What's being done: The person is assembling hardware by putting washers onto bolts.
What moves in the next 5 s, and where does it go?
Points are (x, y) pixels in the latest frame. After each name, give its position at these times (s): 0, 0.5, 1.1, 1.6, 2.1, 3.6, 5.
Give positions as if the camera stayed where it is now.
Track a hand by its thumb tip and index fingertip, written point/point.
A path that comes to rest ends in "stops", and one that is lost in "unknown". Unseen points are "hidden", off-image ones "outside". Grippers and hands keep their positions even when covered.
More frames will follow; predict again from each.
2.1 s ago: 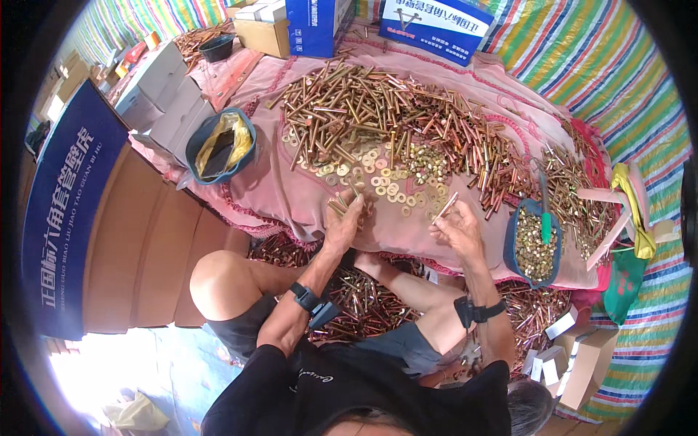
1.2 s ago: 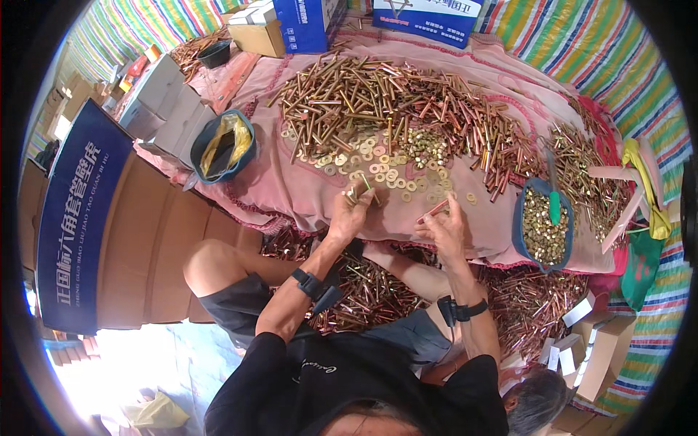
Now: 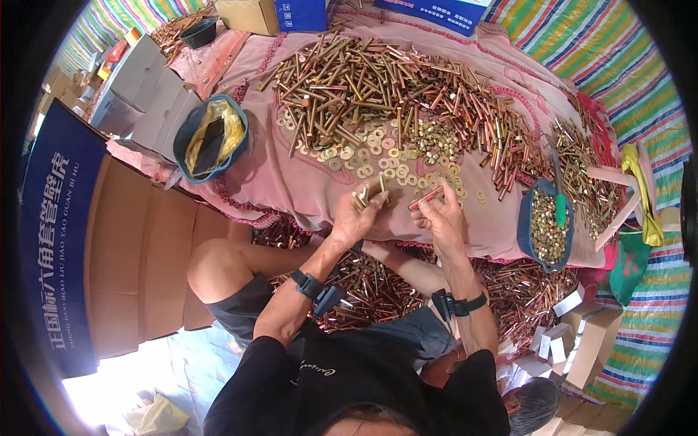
bunch of brass-colored bolts: (362, 198) (369, 201) (372, 204) (366, 204) (366, 206) (373, 207) (376, 207)
copper-colored anchor sleeve: (425, 198) (428, 177) (400, 185) (379, 191) (385, 192) (386, 197) (389, 202)
right hand: (422, 201)/(439, 180) (421, 183)/(447, 155) (390, 199)/(386, 167) (429, 160)/(430, 152) (420, 157)/(422, 152) (395, 191)/(391, 183) (396, 193)/(399, 183)

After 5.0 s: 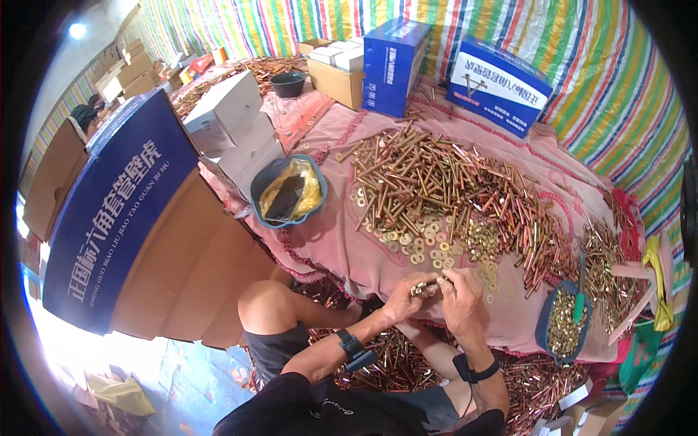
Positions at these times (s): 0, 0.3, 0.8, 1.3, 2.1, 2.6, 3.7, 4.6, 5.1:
copper-colored anchor sleeve: (433, 287) (435, 287) (433, 289) (432, 290) hidden hidden (423, 316) hidden hidden
left hand: (426, 290)/(437, 276) (424, 292)/(439, 275) (424, 294)/(436, 278) (423, 296)/(436, 280) (426, 295)/(437, 284) (419, 297)/(433, 281) (430, 281)/(425, 268) (423, 290)/(427, 281) (422, 288)/(427, 281)
right hand: (442, 280)/(446, 272) (447, 282)/(447, 274) (438, 285)/(448, 276) (438, 287)/(441, 281) (430, 288)/(443, 285) (434, 290)/(444, 285) (423, 319)/(423, 314) (423, 220)/(427, 183) (408, 210)/(409, 181)

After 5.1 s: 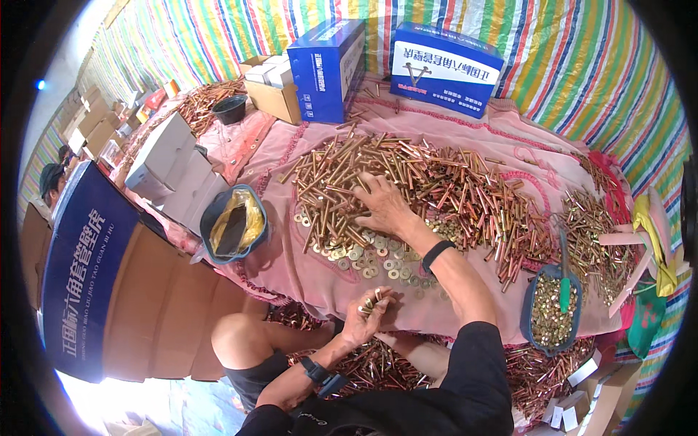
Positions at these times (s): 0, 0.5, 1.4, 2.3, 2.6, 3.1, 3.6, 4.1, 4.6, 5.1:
right hand: (359, 220)/(355, 190) (391, 195)/(389, 185) (408, 203)/(390, 169) (361, 190)/(337, 175) (371, 195)/(346, 175) (375, 193)/(353, 187) (421, 185)/(415, 179) (469, 200)/(465, 176) (367, 186)/(367, 172) (406, 190)/(411, 186)

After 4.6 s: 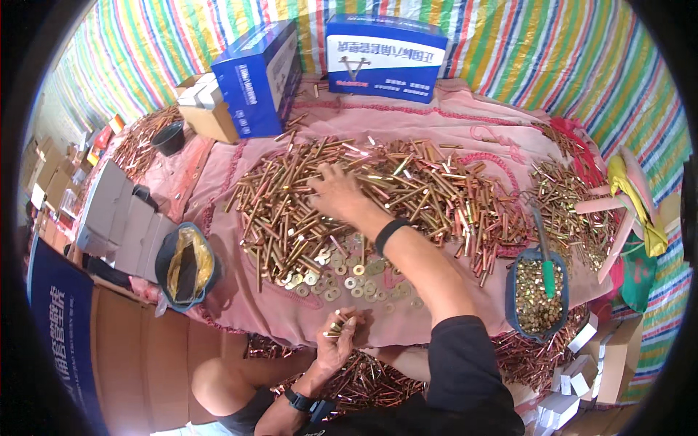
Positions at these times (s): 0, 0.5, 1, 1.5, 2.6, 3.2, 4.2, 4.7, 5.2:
bunch of brass-colored bolts: (337, 326) (343, 326) (350, 324) (346, 331) (347, 325) (348, 326) (345, 325) (349, 323) (351, 336)
left hand: (351, 320)/(352, 309) (359, 321)/(361, 311) (365, 320)/(367, 309) (364, 323)/(365, 313) (363, 320)/(362, 309) (362, 320)/(364, 307) (362, 318)/(361, 308) (365, 316)/(365, 305) (367, 328)/(369, 318)
right hand: (314, 199)/(313, 183) (358, 195)/(362, 190) (429, 197)/(435, 190) (328, 183)/(325, 147) (410, 189)/(389, 184) (390, 178)/(390, 155) (339, 227)/(339, 206) (416, 197)/(415, 186) (339, 156)/(358, 135)

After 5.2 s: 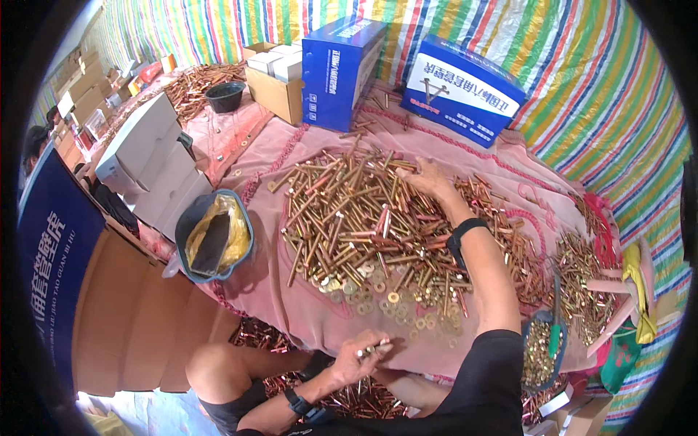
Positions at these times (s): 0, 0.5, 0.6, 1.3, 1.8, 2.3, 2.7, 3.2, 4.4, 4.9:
bunch of brass-colored bolts: (368, 351) (370, 349) (366, 348) (366, 338) (365, 340) (370, 335) (351, 326) (351, 328) (381, 336) (373, 334)
left hand: (385, 348)/(390, 338) (388, 347)/(393, 337) (385, 345)/(390, 336) (385, 336)/(385, 325) (384, 337)/(385, 327) (386, 333)/(390, 323) (368, 319)/(369, 304) (370, 324)/(374, 311) (389, 331)/(395, 324) (387, 331)/(383, 305)
right hand: (399, 173)/(420, 158) (389, 198)/(391, 182) (385, 208)/(388, 194) (419, 217)/(414, 212) (433, 236)/(443, 218) (421, 305)/(419, 294) (416, 324)/(414, 320) (397, 295)/(401, 291) (403, 325)/(398, 337) (496, 305)/(499, 305)

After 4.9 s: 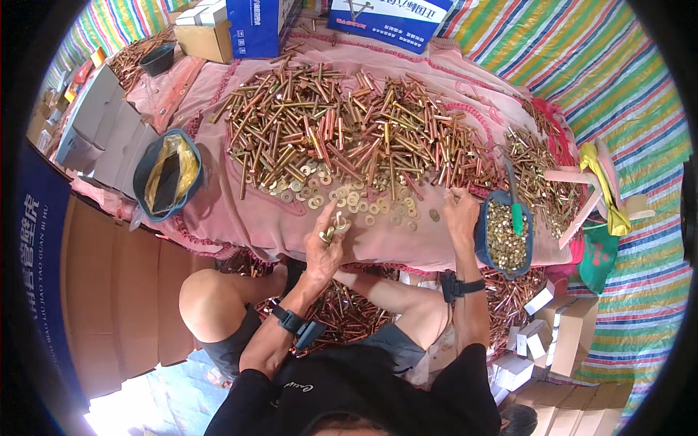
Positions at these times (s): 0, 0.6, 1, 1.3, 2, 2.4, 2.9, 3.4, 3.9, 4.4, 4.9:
copper-colored anchor sleeve: hidden (424, 196) (378, 220) (360, 209) (338, 213) (328, 214) stops
left hand: (343, 227)/(333, 201) (346, 227)/(345, 212) (347, 227)/(346, 212) (349, 230)/(350, 217) (353, 235)/(356, 225) (340, 227)/(333, 205) (339, 226)/(336, 209) stops
right hand: (448, 190)/(452, 191) (427, 210)/(424, 213) (396, 216)/(393, 210) (379, 201)/(378, 197) (346, 217)/(339, 201) (407, 219)/(410, 210) (427, 207)/(434, 198) (386, 190)/(389, 178) (414, 174)/(419, 161) (413, 149)/(419, 142) (372, 170)/(394, 153)

